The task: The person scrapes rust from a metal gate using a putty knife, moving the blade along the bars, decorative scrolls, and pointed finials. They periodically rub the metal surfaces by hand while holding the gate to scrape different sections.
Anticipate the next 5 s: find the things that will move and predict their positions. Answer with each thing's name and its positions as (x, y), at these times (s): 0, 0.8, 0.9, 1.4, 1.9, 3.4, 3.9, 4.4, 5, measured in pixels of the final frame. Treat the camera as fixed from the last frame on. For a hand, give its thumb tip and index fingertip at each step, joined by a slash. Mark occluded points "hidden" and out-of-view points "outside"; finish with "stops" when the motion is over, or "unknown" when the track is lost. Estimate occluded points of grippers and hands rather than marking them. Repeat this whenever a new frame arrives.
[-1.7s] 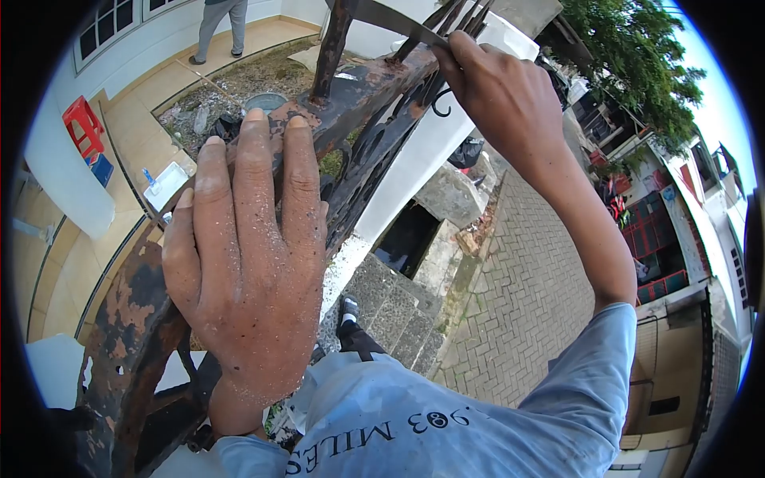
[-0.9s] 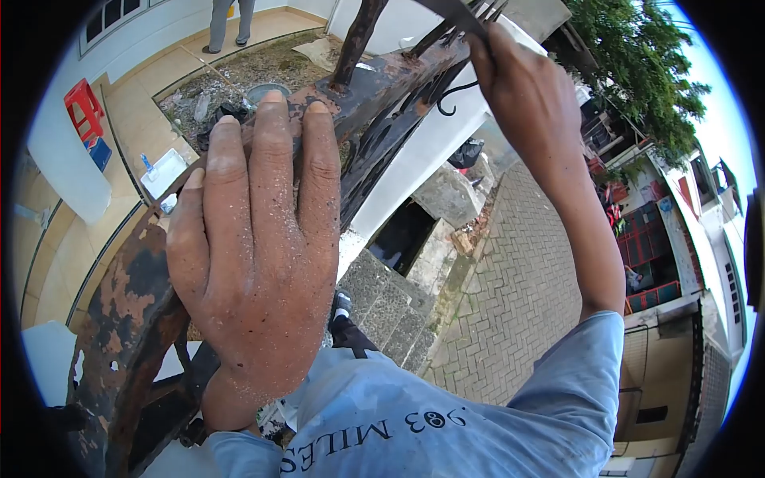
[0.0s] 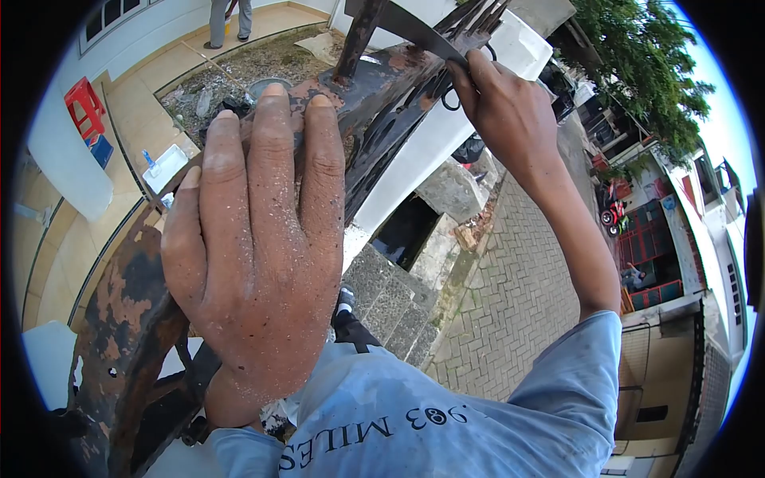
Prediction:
metal putty knife: (421, 33) (452, 12) (463, 8) (504, 12) (414, 30) (429, 16) outside (423, 9) outside
right hand: (457, 63)/(481, 69) (472, 55)/(498, 63) (480, 46)/(505, 56) (489, 28)/(500, 28) (454, 58)/(468, 51) (470, 55)/(494, 61) (479, 29)/(505, 47) (458, 49)/(482, 54) (498, 18)/(518, 31)

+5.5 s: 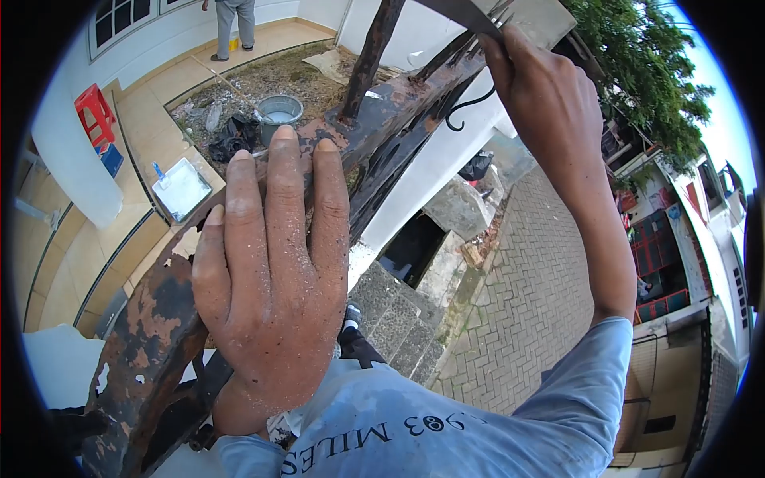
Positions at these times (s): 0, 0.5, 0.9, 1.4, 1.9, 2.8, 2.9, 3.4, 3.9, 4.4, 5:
metal putty knife: (463, 12) (515, 10) (454, 22) (476, 12) (415, 43) (459, 21) (436, 34) (459, 19) (438, 28) (422, 45) (405, 71)
right hand: (485, 47)/(510, 53) (519, 45)/(542, 55) (494, 57)/(520, 71) (502, 46)/(516, 49) (469, 69)/(490, 75) (475, 63)/(495, 63) (465, 69)/(486, 68) (477, 57)/(498, 61) (457, 68)/(482, 73) (449, 73)/(475, 77) (445, 84)/(468, 87)

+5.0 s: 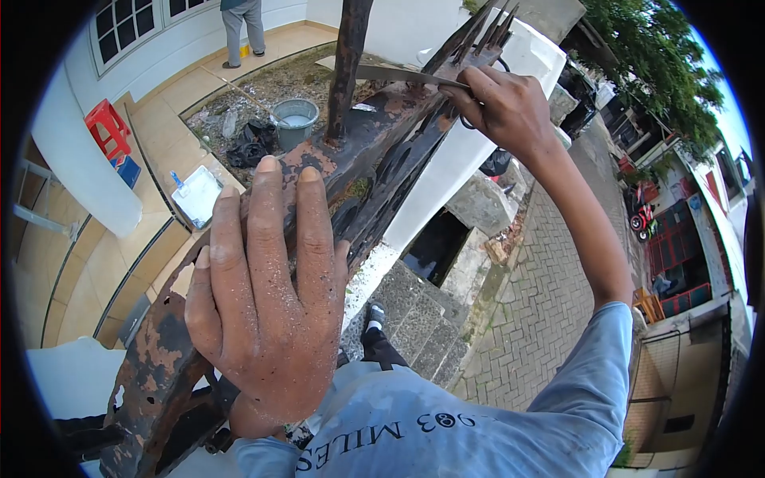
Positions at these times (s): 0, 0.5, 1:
metal putty knife: (404, 75) (458, 24) (399, 68)
right hand: (447, 86)/(472, 87) (458, 74)/(481, 80) (445, 85)/(467, 83)

